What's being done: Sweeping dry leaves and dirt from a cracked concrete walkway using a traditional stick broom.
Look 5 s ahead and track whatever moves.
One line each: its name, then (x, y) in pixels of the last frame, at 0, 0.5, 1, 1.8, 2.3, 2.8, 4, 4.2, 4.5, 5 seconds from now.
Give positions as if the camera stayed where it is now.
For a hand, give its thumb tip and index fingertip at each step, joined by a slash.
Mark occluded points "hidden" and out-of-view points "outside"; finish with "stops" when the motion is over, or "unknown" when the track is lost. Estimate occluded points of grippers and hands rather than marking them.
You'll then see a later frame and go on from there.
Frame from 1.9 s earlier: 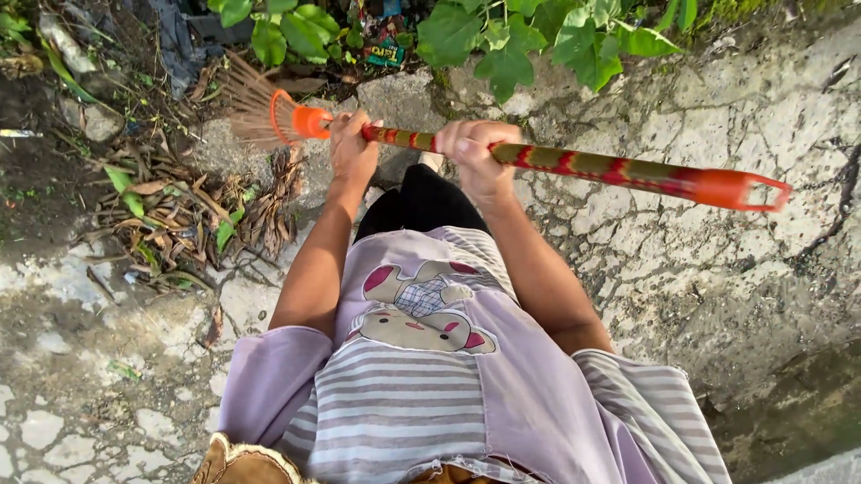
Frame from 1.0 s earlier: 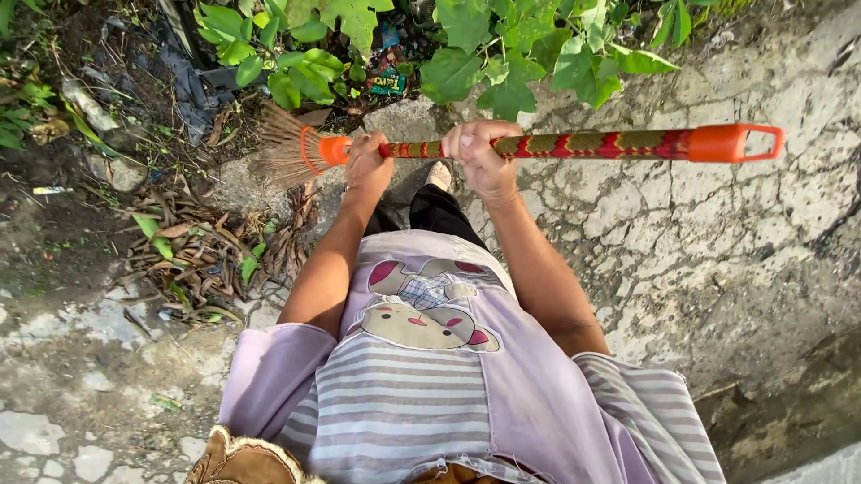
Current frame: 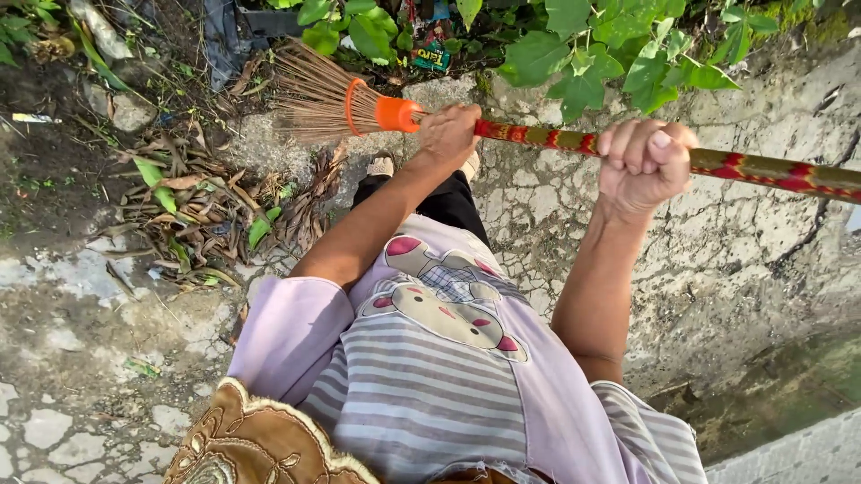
stick broom with red and olive patterned handle: (522, 134) (500, 111) (474, 119) (496, 142) (449, 154) (467, 172) (520, 197) (513, 206) (513, 202) (517, 213)
left hand: (478, 126)/(472, 127) (460, 113)/(449, 113) (439, 123)/(431, 127) (456, 138)/(447, 137) (425, 140)/(414, 150) (422, 160)/(428, 162) (468, 170)/(472, 162) (460, 180)/(463, 178) (466, 181)/(472, 178) (478, 182)/(476, 189)
right hand: (650, 142)/(653, 170) (610, 110)/(619, 142) (557, 110)/(568, 144) (601, 156)/(607, 185) (524, 155)/(539, 177) (551, 194)/(565, 213) (614, 258)/(630, 265) (610, 252)/(627, 256) (586, 245)/(604, 252) (605, 252)/(622, 257)

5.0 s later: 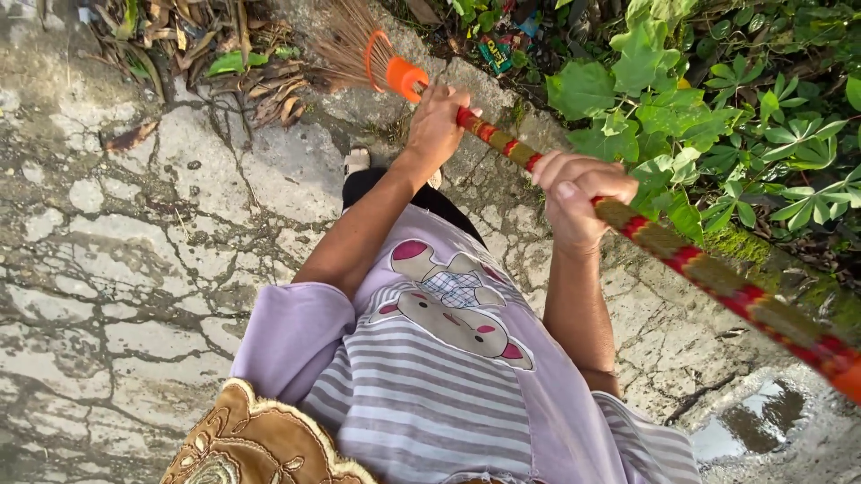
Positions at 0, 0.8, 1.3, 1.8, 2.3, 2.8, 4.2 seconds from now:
stick broom with red and olive patterned handle: (495, 138) (458, 155) (457, 156) (447, 141) (432, 150) (430, 139) (418, 134)
left hand: (473, 115)/(467, 119) (445, 129)/(436, 131) (450, 119)/(441, 118) (447, 107)/(439, 109) (434, 119)/(422, 119) (442, 100)/(425, 102) (428, 99)/(410, 99)
right hand: (562, 187)/(573, 205) (500, 206)/(508, 231) (488, 238)/(500, 257) (479, 213)/(492, 230) (466, 218)/(473, 240) (436, 217)/(450, 246) (434, 204)/(441, 231)

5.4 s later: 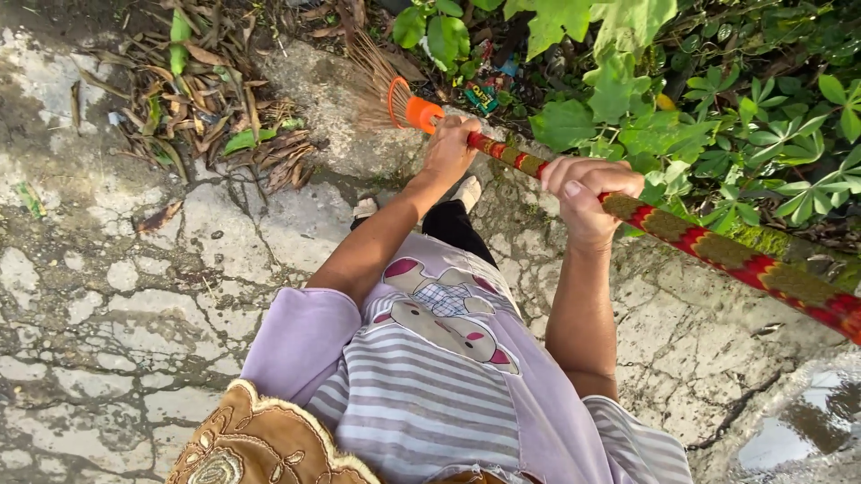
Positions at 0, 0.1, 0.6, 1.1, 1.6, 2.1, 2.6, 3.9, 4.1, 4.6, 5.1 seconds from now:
stick broom with red and olive patterned handle: (506, 153) (529, 141) (540, 119) (569, 93) (547, 82) (479, 89) (494, 51) (440, 66) (426, 70) (511, 87) (552, 102)
left hand: (479, 141)/(471, 139) (501, 126)/(489, 127) (504, 115)/(494, 111) (525, 87)/(517, 87) (504, 92)/(502, 82) (454, 90)/(444, 92) (451, 54)/(454, 61) (411, 70)/(416, 70) (397, 70)/(403, 73) (464, 93)/(469, 87) (501, 105)/(511, 101)
right hand: (562, 184)/(579, 211) (598, 174)/(611, 201) (625, 137)/(637, 159) (669, 120)/(679, 142) (631, 103)/(638, 127) (540, 104)/(554, 128) (575, 67)/(584, 89) (492, 72)/(507, 98) (473, 79)/(485, 102) (583, 101)/(596, 121) (621, 121)/(635, 138)

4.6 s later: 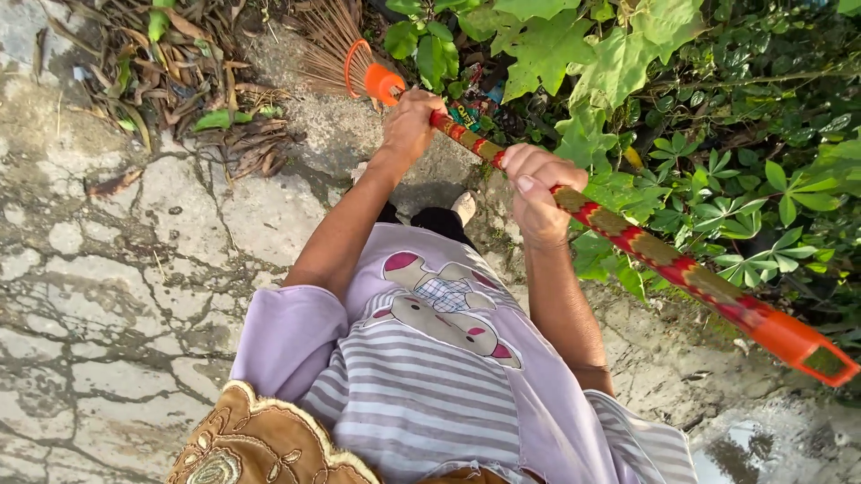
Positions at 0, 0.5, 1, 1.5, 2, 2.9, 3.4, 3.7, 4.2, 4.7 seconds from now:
stick broom with red and olive patterned handle: (468, 138) (505, 159) (525, 177) (576, 192) (558, 203) (546, 222) (511, 231) (518, 223) (478, 225) (470, 220)
left hand: (431, 127)/(436, 123) (465, 145)/(474, 144) (475, 159)/(490, 154) (523, 168)/(535, 162) (518, 181)/(525, 174) (512, 185)/(516, 187) (469, 194)/(478, 200) (487, 187)/(494, 189) (451, 196)/(458, 196) (447, 174)/(426, 169)
right hand: (518, 177)/(528, 197) (555, 198)/(565, 216) (590, 222)/(601, 238) (651, 252)/(655, 264) (625, 253)/(634, 269) (606, 288)/(613, 302) (565, 289)/(564, 296) (566, 297)/(566, 300) (511, 291)/(516, 297) (509, 286)/(509, 291)

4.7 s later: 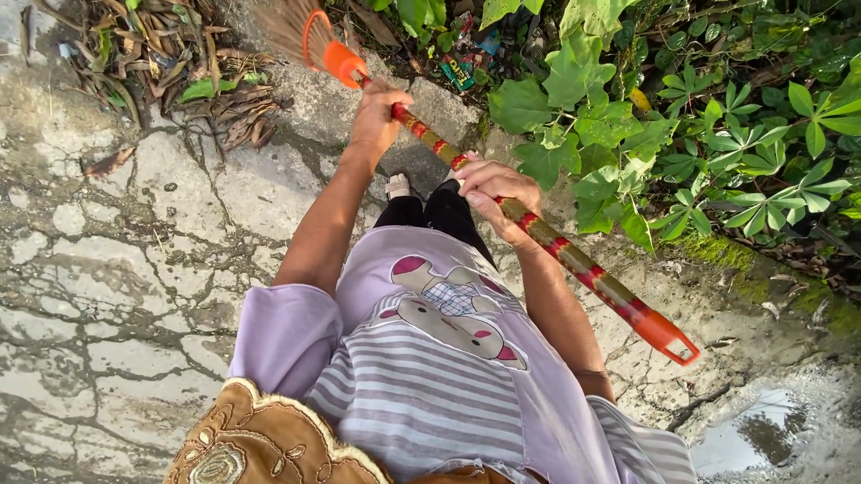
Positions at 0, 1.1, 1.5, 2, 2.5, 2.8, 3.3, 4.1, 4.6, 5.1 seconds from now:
stick broom with red and olive patterned handle: (428, 137) (420, 138) (439, 146) (506, 166) (493, 180) (500, 174) (462, 176) (416, 156) (387, 150) (375, 136)
left hand: (409, 96)/(385, 91) (410, 114)/(412, 118) (425, 119)/(428, 120) (481, 126)/(488, 126) (467, 145)/(478, 146) (473, 141)/(480, 136) (442, 143)/(449, 147) (411, 125)/(410, 139) (381, 120)/(382, 130) (367, 99)/(373, 113)
right hand: (465, 198)/(467, 205) (435, 193)/(439, 203) (467, 213)/(472, 221) (540, 233)/(545, 246) (532, 244)/(536, 254) (542, 248)/(547, 257) (489, 242)/(494, 248) (428, 225)/(437, 232) (392, 215)/(402, 224) (380, 199)/(393, 215)

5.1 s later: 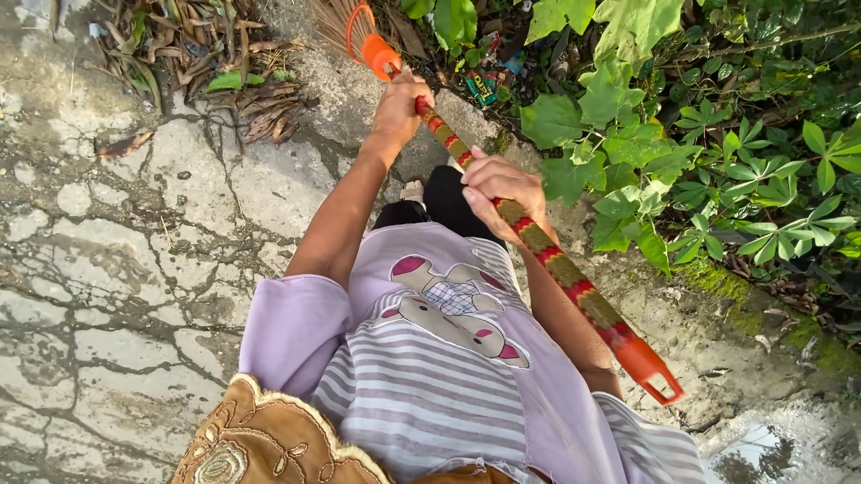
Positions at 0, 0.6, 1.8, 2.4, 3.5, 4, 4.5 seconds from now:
stick broom with red and olive patterned handle: (444, 133) (472, 62) (469, 35) (444, 75) (372, 48) (402, 52) (395, 57)
left hand: (424, 101)/(431, 115) (444, 52)/(452, 59) (435, 34)/(447, 46) (410, 73)/(423, 77) (364, 42)/(364, 54) (387, 44)/(385, 55) (381, 50)/(380, 63)
right hand: (464, 189)/(473, 206) (514, 78)/(519, 108) (519, 28)/(525, 65) (489, 84)/(488, 121) (396, 60)/(393, 96) (430, 59)/(422, 103) (418, 57)/(414, 103)

